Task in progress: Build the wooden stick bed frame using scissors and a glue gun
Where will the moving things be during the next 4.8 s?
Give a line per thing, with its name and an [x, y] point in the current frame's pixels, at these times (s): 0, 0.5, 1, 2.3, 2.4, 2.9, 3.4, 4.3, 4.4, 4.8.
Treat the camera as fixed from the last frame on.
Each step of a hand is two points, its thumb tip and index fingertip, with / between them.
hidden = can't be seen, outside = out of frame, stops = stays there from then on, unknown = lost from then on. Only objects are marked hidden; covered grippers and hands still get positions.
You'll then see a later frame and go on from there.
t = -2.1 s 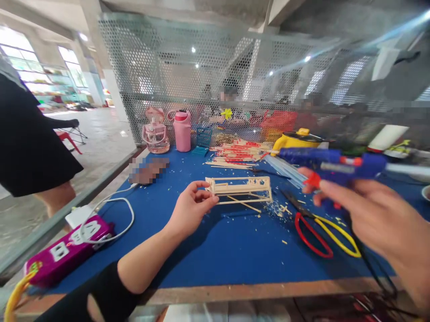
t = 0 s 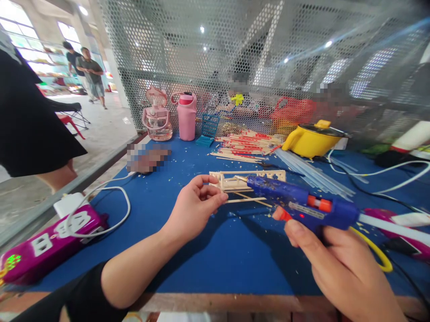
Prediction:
wooden stick bed frame: [246, 184] [245, 183] [245, 184] [235, 192] [236, 192] [234, 189] [238, 199] [247, 229] stops
blue hot glue gun: [310, 204] [281, 196] [287, 198] [382, 174] [393, 171] [359, 177] [327, 165] [281, 168] [280, 170] [280, 173]
left hand: [231, 193]/[218, 183] [232, 193]/[218, 184] [231, 193]/[218, 184] [222, 201]/[225, 209] [225, 197]/[228, 205] [224, 186]/[216, 193] unknown
right hand: [286, 224]/[279, 230] [278, 217]/[272, 211] [281, 218]/[273, 206] unknown

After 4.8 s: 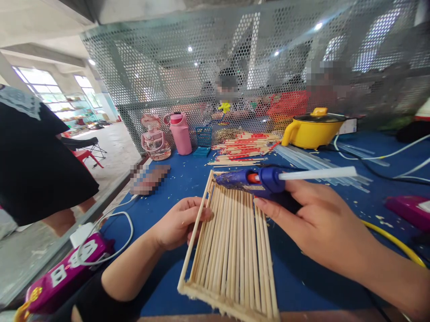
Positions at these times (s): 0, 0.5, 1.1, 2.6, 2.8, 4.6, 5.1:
wooden stick bed frame: [232, 243] [231, 242] [230, 244] hidden [222, 223] hidden hidden
blue hot glue gun: [254, 181] [263, 181] [263, 182] [308, 127] [294, 122] [282, 171] [291, 174]
thin wooden stick: [260, 214] [260, 214] [260, 214] [260, 214] [260, 214] [260, 214] [245, 187]
right hand: [261, 198]/[256, 190] [267, 200]/[254, 188] [264, 201]/[250, 181] [309, 144]/[304, 151] [293, 143]/[289, 149] [289, 182]/[293, 184] [250, 190]/[251, 193]

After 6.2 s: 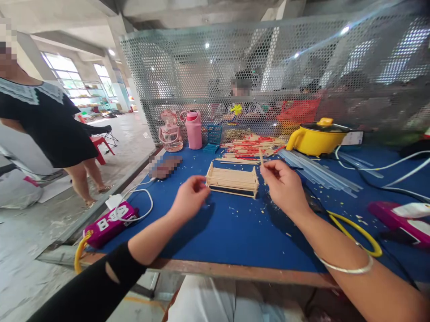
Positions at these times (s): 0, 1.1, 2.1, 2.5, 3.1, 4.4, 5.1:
wooden stick bed frame: [232, 180] [241, 171] [240, 172] [240, 171] [236, 170] [232, 178] [232, 178]
thin wooden stick: [261, 161] [221, 184] [223, 183] [223, 184] [230, 183] [242, 163] [212, 224]
left hand: [210, 189]/[208, 180] [220, 175]/[215, 164] [220, 177]/[214, 166] [220, 177]/[214, 166] [216, 177]/[211, 175] [200, 172]/[201, 157] [215, 208]/[216, 215]
right hand: [263, 167]/[261, 169] [222, 184]/[220, 186] [222, 182]/[221, 184] [222, 183]/[221, 185] [229, 184]/[229, 187] [248, 171]/[244, 170] [285, 216]/[278, 212]

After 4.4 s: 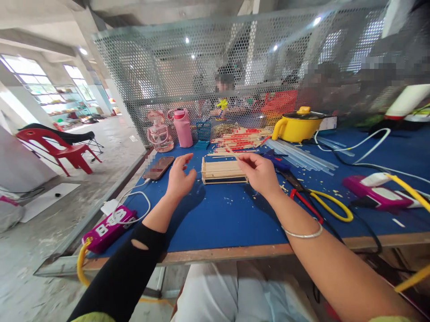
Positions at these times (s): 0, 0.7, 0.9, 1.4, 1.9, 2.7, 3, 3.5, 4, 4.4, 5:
blue hot glue gun: [279, 164] [279, 164] [279, 164] [279, 164] [280, 161] [271, 153] stops
scissors with red and yellow handles: [310, 197] [310, 197] [310, 197] [310, 197] [310, 197] [310, 197] [309, 199] [320, 206] [275, 212] [263, 207] [265, 210]
thin wooden stick: [232, 156] [208, 207] [213, 204] [215, 201] [219, 202] [221, 206] [221, 204] [227, 199] [236, 197] [236, 199] [238, 200]
left hand: [194, 169]/[193, 155] [211, 199]/[213, 206] [217, 205]/[219, 209] [220, 206]/[221, 210] [223, 207]/[223, 214] [224, 208]/[226, 215] [221, 206]/[224, 214] [228, 205]/[229, 211] [238, 201]/[243, 206] [236, 203]/[244, 204] [240, 203]/[245, 208]
right hand: [238, 163]/[235, 162] [274, 199]/[269, 197] [317, 202]/[321, 200] [396, 200]/[373, 194] [286, 169]/[287, 163] [273, 160]/[275, 155] [285, 176]/[292, 173] [310, 213]/[304, 197] [254, 215]/[270, 218] [245, 208]/[263, 215] [266, 220]/[275, 222]

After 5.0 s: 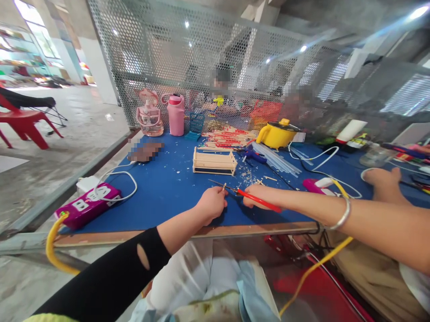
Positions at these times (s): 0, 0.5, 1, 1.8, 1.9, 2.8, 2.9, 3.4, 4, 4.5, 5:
wooden stick bed frame: [214, 162] [214, 162] [214, 162] [214, 162] [214, 162] [215, 162] [216, 161] [224, 151] [225, 154] stops
scissors with red and yellow handles: [249, 196] [246, 199] [256, 186] [286, 196] [282, 192] [281, 186] stops
thin wooden stick: [224, 189] [221, 189] [200, 169] [226, 184] [227, 182] [221, 186] stops
short wooden stick piece: [270, 178] [270, 178] [270, 178] [270, 178] [270, 178] [268, 177] [269, 176] [218, 154] [215, 162] [215, 163] [222, 154]
left hand: [227, 190]/[230, 195] [226, 191]/[227, 196] [204, 176]/[204, 179] [228, 189]/[224, 188] [230, 186]/[225, 185] [200, 171]/[193, 167] [200, 169]/[195, 164] [216, 158]/[204, 151] [214, 163]/[210, 151] stops
right hand: [247, 205]/[254, 206] [245, 205]/[250, 206] [248, 186]/[251, 189] [282, 202]/[284, 198] [280, 199]/[279, 195] [273, 177]/[273, 180] [272, 174]/[274, 178] [218, 158]/[217, 160] [216, 163]/[216, 170] [215, 163]/[215, 170] [223, 157]/[221, 163]

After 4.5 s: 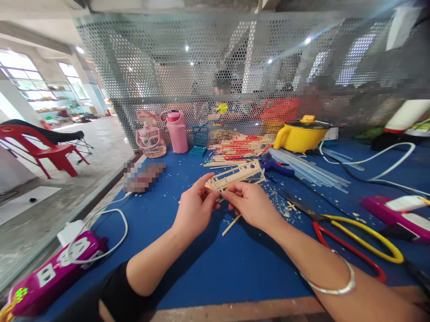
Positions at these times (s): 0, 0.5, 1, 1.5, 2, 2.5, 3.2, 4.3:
wooden stick bed frame: [235, 176] [234, 175] [235, 186] [233, 192] [236, 189] [234, 190] [232, 191] [237, 185]
short wooden stick piece: [221, 191] [229, 177] [274, 211] hidden hidden hidden hidden hidden
left hand: [219, 191]/[215, 174] [218, 189]/[213, 175] [219, 201]/[217, 188] [225, 210]/[226, 176] [221, 204]/[220, 170] [221, 204]/[221, 170] [217, 216]/[220, 173] [224, 203]/[224, 172]
right hand: [221, 192]/[223, 199] [231, 183]/[230, 191] [278, 215]/[284, 221] [244, 198]/[226, 184] [234, 200]/[222, 183] [230, 200]/[223, 186] [237, 202]/[222, 181] [233, 202]/[222, 183]

